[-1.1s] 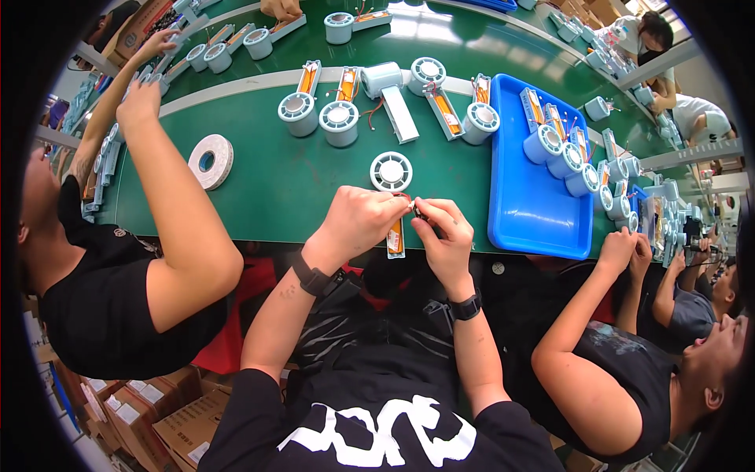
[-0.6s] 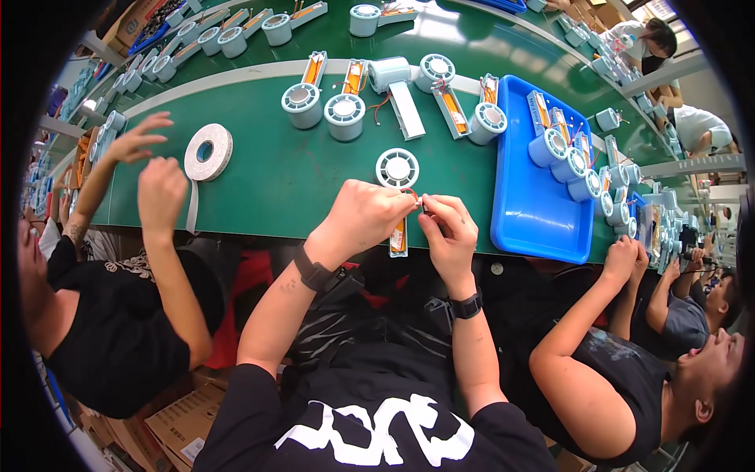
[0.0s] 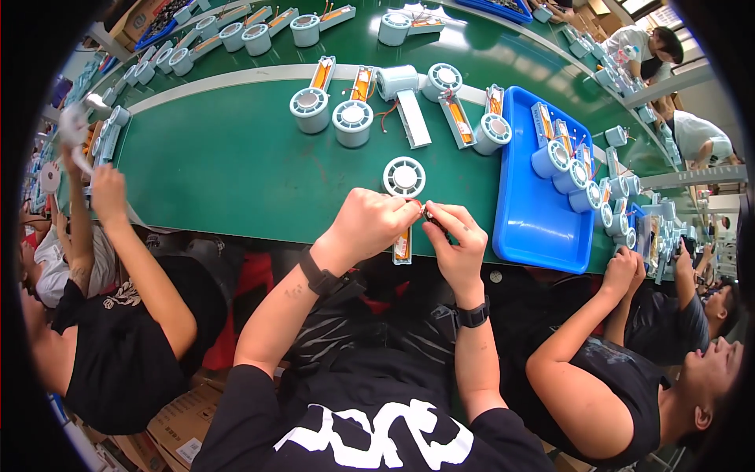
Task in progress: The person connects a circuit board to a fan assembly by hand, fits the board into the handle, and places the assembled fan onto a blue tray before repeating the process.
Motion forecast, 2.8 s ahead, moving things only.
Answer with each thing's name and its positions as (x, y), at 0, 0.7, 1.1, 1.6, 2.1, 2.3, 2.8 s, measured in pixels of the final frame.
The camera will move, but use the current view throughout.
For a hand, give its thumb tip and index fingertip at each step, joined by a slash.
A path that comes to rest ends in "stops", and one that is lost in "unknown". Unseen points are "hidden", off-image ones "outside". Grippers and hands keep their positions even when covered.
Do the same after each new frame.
small black circuit board: (435, 222) (438, 226) (437, 219) (431, 214) (407, 225) (408, 219) (415, 230)
left hand: (411, 216)/(411, 210) (416, 220)/(418, 213) (400, 210)/(395, 194) (404, 218)/(402, 204) (392, 215)/(390, 204) (397, 214)/(398, 210) (391, 219)/(397, 207)
right hand: (425, 225)/(429, 205) (429, 227)/(429, 212) (425, 222)/(425, 205) (421, 221)/(427, 205) (414, 232)/(416, 221) (417, 232)/(414, 224) (408, 230)/(414, 219)

